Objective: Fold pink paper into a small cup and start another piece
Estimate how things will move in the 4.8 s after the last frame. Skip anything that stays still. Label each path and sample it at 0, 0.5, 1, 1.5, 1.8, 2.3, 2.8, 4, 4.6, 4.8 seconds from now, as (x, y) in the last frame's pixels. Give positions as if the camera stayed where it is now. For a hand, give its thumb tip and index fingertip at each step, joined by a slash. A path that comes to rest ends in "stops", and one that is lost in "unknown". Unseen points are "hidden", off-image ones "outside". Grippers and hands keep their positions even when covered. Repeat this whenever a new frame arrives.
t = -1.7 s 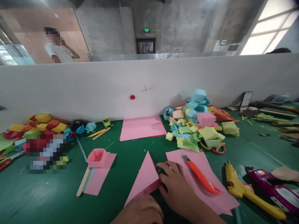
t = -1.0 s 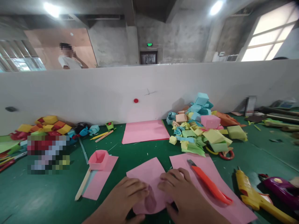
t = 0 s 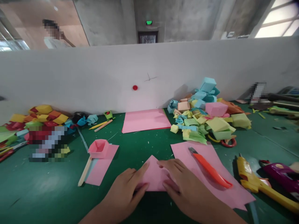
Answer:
left hand: (145, 184)/(150, 164) (146, 184)/(152, 174) (145, 186)/(153, 176) (146, 184)/(153, 175) (139, 189)/(155, 177) (139, 197)/(156, 181) (142, 196)/(157, 180) (140, 197)/(157, 180) (151, 220)/(156, 180) (145, 221)/(150, 184)
right hand: (168, 182)/(157, 167) (161, 193)/(153, 183) (160, 192)/(152, 172) (158, 190)/(151, 168) stops

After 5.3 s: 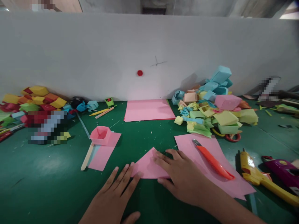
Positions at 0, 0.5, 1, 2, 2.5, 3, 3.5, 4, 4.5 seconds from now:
pink paper square: (152, 166) (155, 155) (158, 154) (156, 155) (156, 157) (156, 161) (155, 162) (159, 164) (161, 163)
left hand: (139, 208)/(144, 175) (150, 195)/(148, 160) (147, 196)/(145, 162) (149, 194)/(147, 160) (144, 184)/(146, 162) (132, 171)/(143, 159) (133, 180)/(149, 163) (135, 180)/(151, 171) (134, 182)/(146, 167)
right hand: (161, 179)/(152, 159) (160, 171)/(155, 149) (144, 219)/(140, 168) (175, 211)/(166, 169) (177, 195)/(168, 168) (174, 166)/(164, 148) (174, 165)/(167, 168) (182, 165)/(172, 169) (184, 163)/(174, 165)

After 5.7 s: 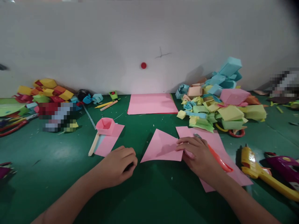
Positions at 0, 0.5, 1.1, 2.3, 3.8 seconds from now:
pink paper square: (163, 149) (163, 150) (159, 163) (158, 163) (156, 159)
left hand: (132, 163)/(134, 168) (129, 152)/(135, 147) (143, 184)/(157, 164) (132, 154)/(136, 146) (124, 146)/(136, 143)
right hand: (184, 151)/(177, 152) (185, 157)/(172, 155) (181, 168)/(165, 169) (179, 171)/(160, 157) (180, 167)/(164, 165)

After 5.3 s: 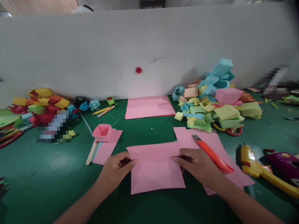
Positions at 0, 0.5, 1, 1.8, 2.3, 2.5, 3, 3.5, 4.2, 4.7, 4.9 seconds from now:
pink paper square: (156, 167) (156, 163) (157, 168) (156, 169) (156, 171) (157, 171) (159, 165) (161, 151) (163, 149) (162, 152) (161, 154)
left hand: (138, 159)/(136, 165) (133, 157)/(133, 144) (137, 162)/(134, 166) (135, 160)/(133, 164) (134, 159)/(136, 149) (134, 158)/(136, 150) (137, 158)/(137, 148) (145, 145)/(146, 145) (150, 142)/(155, 137) (149, 142)/(153, 141) (149, 147)/(154, 138)
right hand: (172, 157)/(180, 167) (173, 158)/(175, 164) (173, 160)/(172, 160) (176, 160)/(177, 161) (174, 159)/(179, 164) (174, 158)/(179, 163) (176, 154)/(179, 158) (179, 147)/(179, 149) (181, 144)/(173, 142) (180, 146)/(171, 143) (177, 148)/(168, 144)

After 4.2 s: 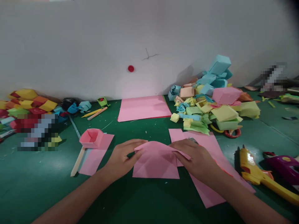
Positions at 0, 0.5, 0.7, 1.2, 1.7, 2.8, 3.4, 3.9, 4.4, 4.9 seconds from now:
pink paper square: (156, 158) (156, 161) (154, 164) (156, 164) (157, 166) stops
left hand: (142, 150)/(147, 144) (142, 150)/(145, 148) (141, 157)/(147, 145) (147, 174)/(151, 166) (146, 180)/(153, 171) (144, 170)/(150, 171) (144, 171)/(150, 172) (144, 171)/(150, 172) (144, 170)/(149, 170) (143, 169)/(148, 169)
right hand: (176, 152)/(168, 149) (175, 154)/(165, 150) (171, 157)/(162, 152) (172, 165)/(163, 162) (173, 166)/(169, 170) (179, 169)/(176, 175) stops

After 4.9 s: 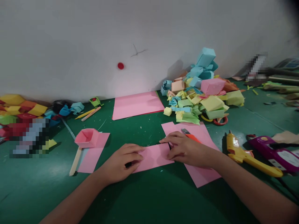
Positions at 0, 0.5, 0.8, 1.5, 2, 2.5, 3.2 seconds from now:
left hand: (139, 161)/(144, 161) (139, 161)/(144, 161) (139, 162)/(144, 162) (133, 165)/(144, 162) (135, 169)/(149, 158) (135, 171)/(148, 160) (139, 173)/(149, 160)
right hand: (172, 158)/(171, 163) (172, 158)/(172, 163) (171, 157)/(172, 164) (173, 157)/(170, 164) (174, 157)/(170, 164) (164, 168)/(155, 160) (159, 171)/(150, 157)

